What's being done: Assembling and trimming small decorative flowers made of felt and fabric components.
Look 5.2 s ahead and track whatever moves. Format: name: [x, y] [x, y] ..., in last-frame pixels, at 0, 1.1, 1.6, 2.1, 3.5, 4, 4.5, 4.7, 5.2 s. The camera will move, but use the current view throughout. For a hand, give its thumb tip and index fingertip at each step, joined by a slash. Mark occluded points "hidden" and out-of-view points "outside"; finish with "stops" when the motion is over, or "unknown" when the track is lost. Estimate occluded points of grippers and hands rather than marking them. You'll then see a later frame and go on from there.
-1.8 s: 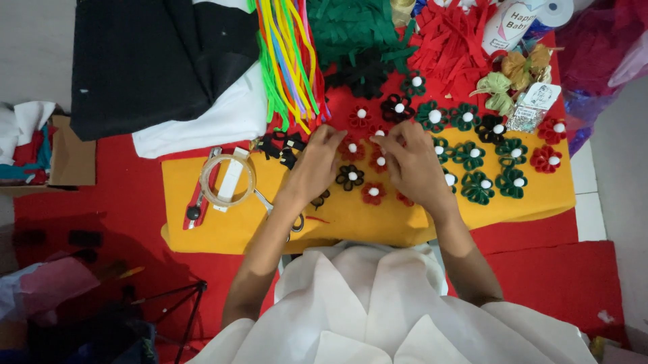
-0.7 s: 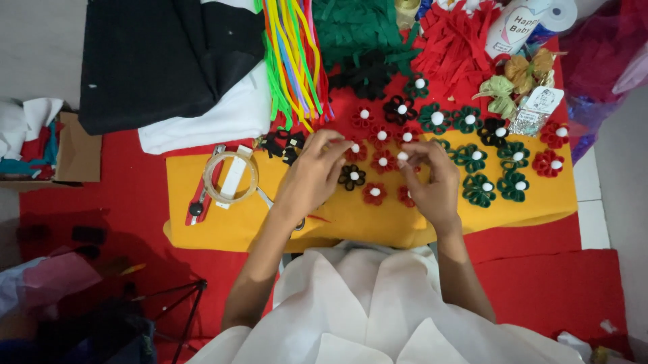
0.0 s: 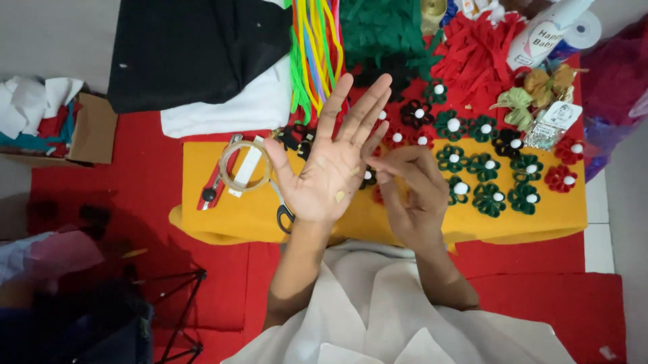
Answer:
small yellowish tape piece: [340, 195] [350, 167] [360, 163] [370, 171] [273, 225] stops
left hand: [264, 139]/[347, 77] [258, 144]/[306, 48] [281, 161]/[313, 51] [280, 148]/[317, 48] [244, 194]/[247, 165] [244, 194]/[244, 172] stops
right hand: [383, 168]/[373, 158] [355, 181]/[362, 182] [357, 172]/[353, 157] [378, 165]/[374, 165] [508, 34]/[493, 24] [467, 60]/[471, 63] [507, 29]/[493, 29] [501, 40]/[513, 28] [445, 65]/[460, 65]

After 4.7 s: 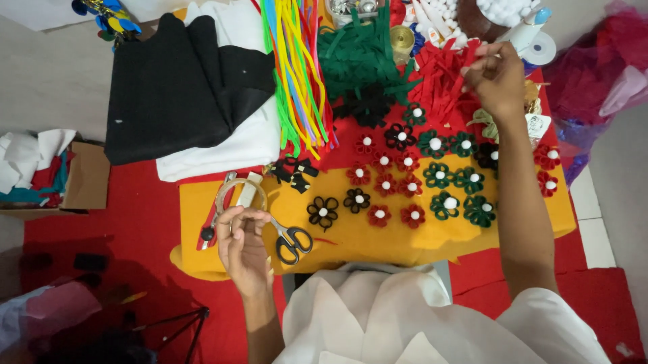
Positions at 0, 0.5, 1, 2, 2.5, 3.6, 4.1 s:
small yellowish tape piece: [268, 263] [271, 264] [272, 262] [266, 259] [263, 258] [263, 250] [264, 253]
left hand: [241, 229]/[241, 209] [244, 231]/[243, 212] [248, 226]/[247, 207] [240, 222]/[239, 206] [236, 222]/[234, 206] [238, 213]/[236, 199] [241, 215]/[240, 200]
right hand: [465, 67]/[474, 57] [419, 91]/[433, 90] [477, 58]/[480, 63] [478, 45]/[480, 54] [495, 33]/[482, 26] [434, 50]/[459, 63] [469, 23]/[471, 28]

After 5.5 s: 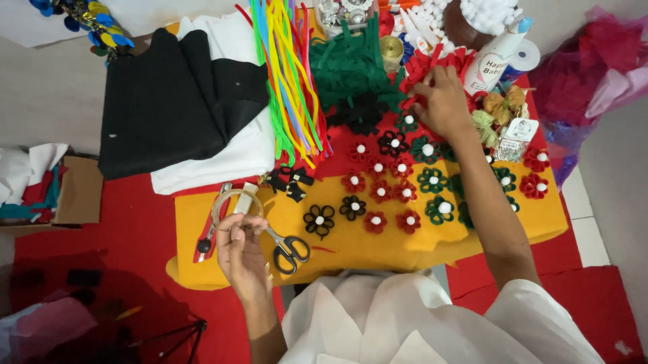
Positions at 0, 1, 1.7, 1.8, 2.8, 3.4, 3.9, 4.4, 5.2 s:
red felt strip: hidden [392, 119] [368, 174] [369, 176] [365, 187] [359, 191] [359, 188] [359, 193] [317, 181]
small yellowish tape piece: [267, 269] hidden hidden hidden hidden hidden hidden hidden [321, 234]
left hand: [243, 231]/[242, 216] [360, 176]/[352, 138] [355, 182]/[356, 159] [360, 187]/[355, 161] [346, 183]/[345, 179] [357, 190]/[359, 182] [350, 192]/[356, 182] [357, 200]/[357, 185] [308, 183]/[321, 178]
right hand: [412, 104]/[411, 92] [413, 110]/[414, 102] [389, 164]/[393, 163] [390, 165]/[395, 163] [386, 183]/[388, 184] [363, 190]/[366, 185] [372, 179]/[372, 179] [368, 187]/[368, 187] [349, 205]/[349, 198]

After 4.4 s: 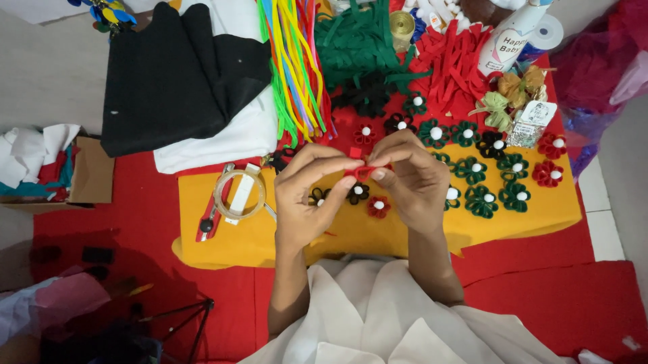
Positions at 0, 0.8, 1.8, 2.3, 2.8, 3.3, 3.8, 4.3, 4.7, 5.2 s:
red felt strip: [361, 170] [320, 158] [338, 165] [346, 167] [350, 166] [355, 168] [361, 171] [363, 172] [378, 161] [295, 151]
small yellowish tape piece: hidden [322, 213] [350, 175] [357, 161] [360, 161] [368, 170] [371, 173] hidden hidden hidden
left hand: [359, 176]/[360, 161] [310, 159]/[324, 156] [345, 170]/[339, 166] [353, 172]/[349, 166] [358, 169]/[355, 165] [360, 168]/[359, 166] [368, 172]/[367, 169] [375, 177]/[364, 163] [384, 180]/[378, 152] [295, 160]/[293, 141]
right hand: [371, 165]/[372, 164] [352, 183]/[351, 175] [359, 163]/[358, 165] [362, 157]/[363, 159] [367, 159]/[369, 160] [380, 163]/[382, 165] [377, 167]/[376, 166] [381, 167]/[381, 169] [389, 159]/[389, 161] [352, 147]/[353, 149]

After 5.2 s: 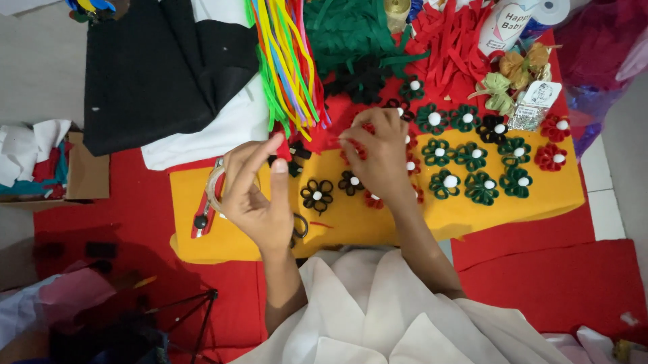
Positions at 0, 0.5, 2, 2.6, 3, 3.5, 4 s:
red felt strip: [282, 148] [288, 149] [360, 164] [359, 164] [351, 163] [329, 158] hidden
left hand: [282, 157]/[279, 137] [285, 156]/[285, 137] [358, 174]/[362, 162] [350, 181]/[354, 154] [358, 169]/[350, 150] [335, 159]/[326, 155] [274, 196]/[274, 192]
right hand: [345, 139]/[346, 141] [343, 155]/[340, 157] [367, 161]/[366, 156] [364, 168]/[365, 164] [359, 164]/[361, 159] [442, 93]/[436, 91] [402, 140]/[393, 137]

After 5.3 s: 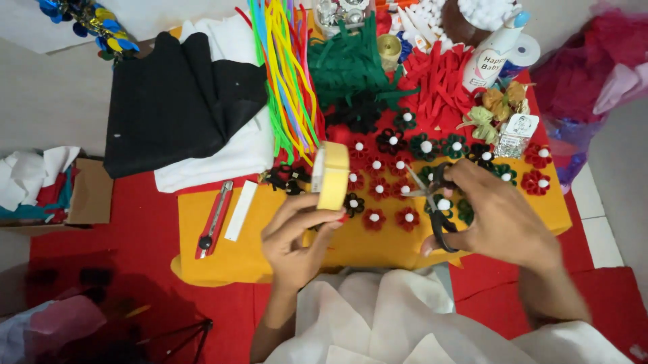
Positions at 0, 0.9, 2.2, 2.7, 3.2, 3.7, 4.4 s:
black-handled scissors: [429, 194] [402, 188] [410, 208] [383, 208] [380, 211] [383, 217] [392, 217]
roll of yellowish tape: [331, 177] [332, 206] [253, 217] stops
red felt strip: [341, 219] [343, 246] [363, 207] [347, 192] [352, 197] [350, 204] [361, 201]
small yellowish tape piece: hidden [377, 170] [371, 204] [354, 185] [360, 190] [360, 202] [366, 192]
left hand: [338, 218]/[336, 213] [337, 243]/[339, 238] [364, 208]/[363, 204] [348, 193]/[344, 187] [354, 197]/[350, 191] [352, 203]/[350, 202] [362, 202]/[362, 200]
right hand: [422, 254]/[436, 187] [424, 196]/[439, 186] [418, 206]/[444, 205] [366, 260]/[383, 219] [355, 247]/[381, 236] [365, 255]/[380, 248] [437, 243]/[411, 279]

